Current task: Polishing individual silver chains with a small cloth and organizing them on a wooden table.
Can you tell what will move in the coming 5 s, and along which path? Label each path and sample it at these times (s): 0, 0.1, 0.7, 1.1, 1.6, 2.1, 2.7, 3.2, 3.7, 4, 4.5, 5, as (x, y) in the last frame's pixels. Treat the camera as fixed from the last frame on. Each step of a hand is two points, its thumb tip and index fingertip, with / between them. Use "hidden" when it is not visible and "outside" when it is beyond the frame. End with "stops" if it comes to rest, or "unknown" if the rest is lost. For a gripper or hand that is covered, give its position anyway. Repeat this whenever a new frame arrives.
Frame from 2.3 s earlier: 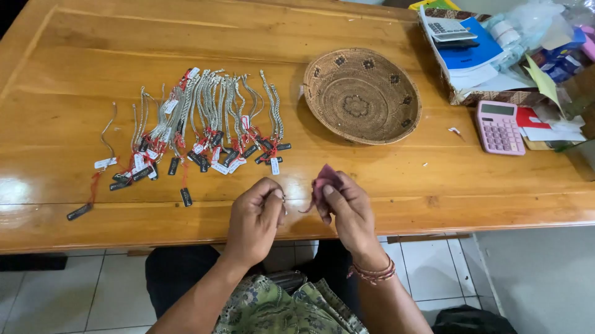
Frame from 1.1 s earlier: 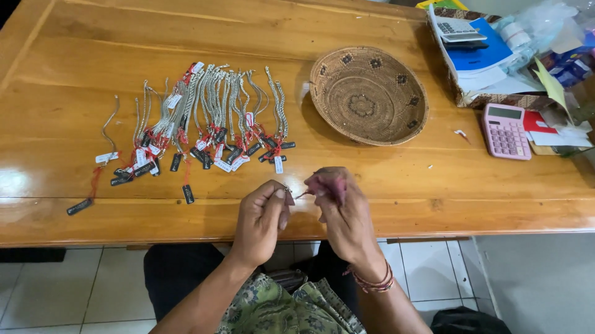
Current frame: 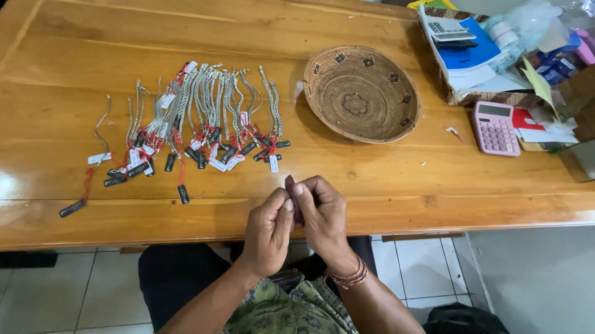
small maroon polishing cloth: (292, 190) (294, 187) (295, 185) (300, 190) (311, 191) (297, 193) (294, 188) (300, 187) (305, 186) (301, 177) (300, 184) (299, 213)
braided silver chain bracelet: hidden hidden hidden (292, 196) (292, 198) hidden hidden hidden (299, 211) (303, 206) (275, 182) (265, 184)
left hand: (291, 202)/(293, 218) (291, 203)/(289, 218) (294, 204)/(291, 217) (291, 202)/(296, 211) (290, 204)/(289, 223) (294, 207)/(298, 220) (290, 202)/(289, 218) (295, 205)/(292, 222) (299, 216)/(300, 222) (302, 210)/(306, 218) (267, 164)/(277, 162) (228, 154)/(236, 149)
right hand: (297, 187)/(297, 202) (296, 194)/(298, 203) (297, 188)/(299, 199) (306, 181)/(305, 204) (317, 182)/(308, 190) (297, 201)/(301, 208) (290, 193)/(299, 209) (299, 191)/(308, 204) (305, 184)/(303, 203) (308, 177)/(300, 192) (280, 197)/(278, 199) (295, 205)/(288, 216)

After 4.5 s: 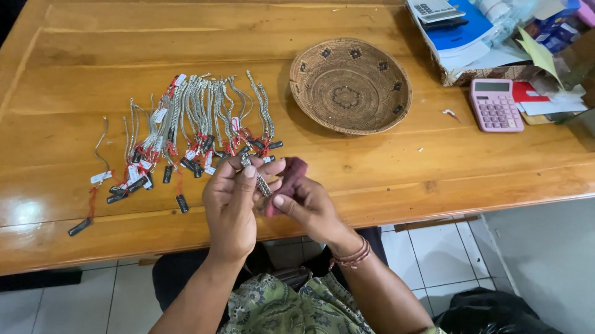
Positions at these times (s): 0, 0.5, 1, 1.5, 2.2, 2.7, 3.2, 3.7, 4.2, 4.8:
small maroon polishing cloth: (288, 182) (295, 212) (298, 199) (297, 200) (294, 182) (305, 187) (282, 182) (284, 173) (285, 173) (298, 166)
braided silver chain bracelet: (261, 183) (257, 186) (255, 188) (266, 197) (237, 202) (233, 202) (235, 203) (234, 205) (233, 206) (244, 205)
left hand: (250, 167)/(262, 163) (216, 161)/(224, 155) (223, 178)/(224, 176) (249, 182)/(248, 182) (284, 180)/(287, 189) (285, 182)/(291, 189) (285, 178)/(289, 191) (284, 184)/(286, 194) (276, 182)/(282, 191) (295, 194)/(292, 192)
right hand: (269, 197)/(268, 199) (290, 203)/(285, 215) (309, 195)/(300, 199) (305, 190)/(296, 190) (294, 181)/(293, 186) (303, 183)/(298, 174) (288, 181)/(287, 180) (296, 172)/(298, 185) (286, 180)/(286, 194) (295, 173)/(298, 195)

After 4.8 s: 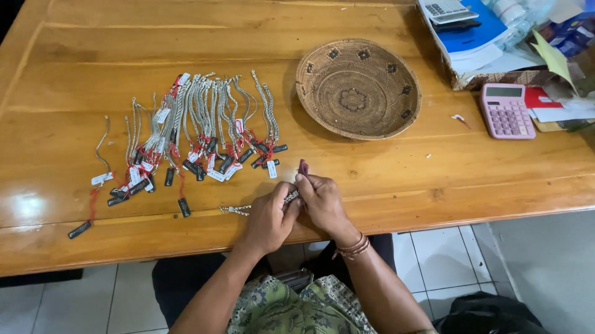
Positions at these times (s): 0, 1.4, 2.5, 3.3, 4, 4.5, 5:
small maroon polishing cloth: (303, 171) (304, 179) (299, 195) (303, 199) (296, 199) (303, 210) (306, 215)
left hand: (299, 200)/(297, 198) (293, 197)/(303, 201) (296, 207)/(302, 218) (295, 202)/(307, 218) (297, 203)/(303, 204) (310, 220)/(310, 218) (305, 223)/(308, 216)
right hand: (299, 177)/(302, 200) (301, 192)/(296, 193) (308, 207)/(306, 205) (310, 211)/(311, 211) (309, 212)/(304, 208) (315, 221)/(310, 218) (315, 224)/(311, 222)

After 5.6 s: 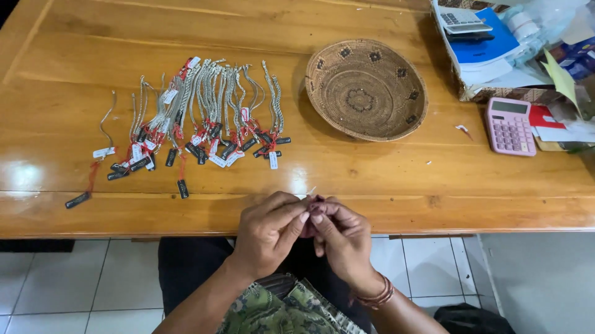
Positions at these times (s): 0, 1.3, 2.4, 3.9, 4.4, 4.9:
small maroon polishing cloth: (314, 210) (312, 180) (316, 184) (320, 189) (306, 184) (299, 199)
braided silver chain bracelet: hidden (303, 202) (313, 221) (305, 187) (310, 205) (286, 207)
left hand: (307, 214)/(314, 204) (317, 207)/(321, 205) (314, 203)/(303, 166) (308, 182)/(300, 157) (289, 178)/(291, 194) (285, 182)/(297, 178)
right hand: (315, 215)/(313, 215) (324, 196)/(315, 184) (325, 200)/(326, 194) (314, 194)/(315, 198) (318, 186)/(311, 192) (316, 205)/(308, 204)

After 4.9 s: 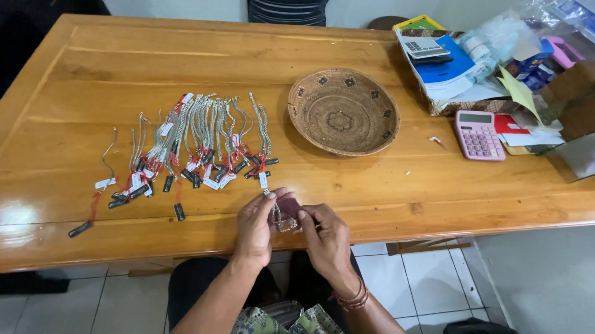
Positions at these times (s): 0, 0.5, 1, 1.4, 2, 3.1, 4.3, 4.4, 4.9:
small maroon polishing cloth: (288, 209) (302, 226) (291, 229) (298, 223) (302, 228) (295, 237) (297, 247) (303, 254) (303, 245)
braided silver chain bracelet: (277, 217) (273, 203) (279, 201) (282, 203) (292, 205) hidden (289, 225) (288, 229) (286, 223)
left hand: (275, 195)/(286, 190) (275, 192)/(284, 185) (283, 203)/(294, 194) (288, 208)/(304, 210) (294, 210)/(308, 201) (291, 212)/(304, 209) (285, 212)/(301, 212) (279, 209)/(295, 209) (278, 207)/(293, 203)
right hand: (303, 213)/(296, 212) (315, 226)/(319, 224) (292, 231)/(294, 225) (295, 224)/(302, 200) (295, 228)/(291, 223) (297, 225)/(298, 239) (295, 236)/(291, 247) (294, 243)/(290, 248) (295, 233)/(295, 250)

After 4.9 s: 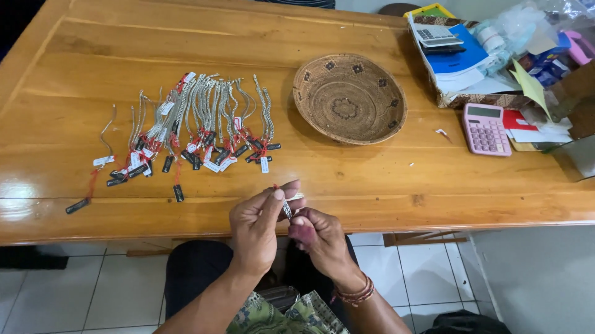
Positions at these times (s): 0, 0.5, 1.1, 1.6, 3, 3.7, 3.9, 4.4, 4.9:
small maroon polishing cloth: (303, 233) (298, 249) (296, 248) (301, 240) (296, 251) (304, 244) (301, 244) (297, 245) (294, 244)
braided silver chain bracelet: (287, 210) (281, 213) (276, 207) (279, 205) (280, 208) (283, 215) (281, 217) (285, 217) (290, 223)
left hand: (280, 193)/(295, 190) (268, 184)/(283, 182) (260, 177)/(276, 178) (263, 176)/(280, 179) (266, 178)/(284, 180) (274, 188)/(289, 189) (271, 188)/(287, 190) (275, 200)/(286, 200) (289, 206)/(304, 210)
right hand: (296, 220)/(295, 237) (291, 237)/(283, 236) (291, 235)/(282, 234) (296, 224)/(293, 239) (295, 233)/(303, 255) (310, 222)/(299, 244) (297, 235)/(294, 247) (290, 232)/(286, 248) (290, 231)/(289, 254)

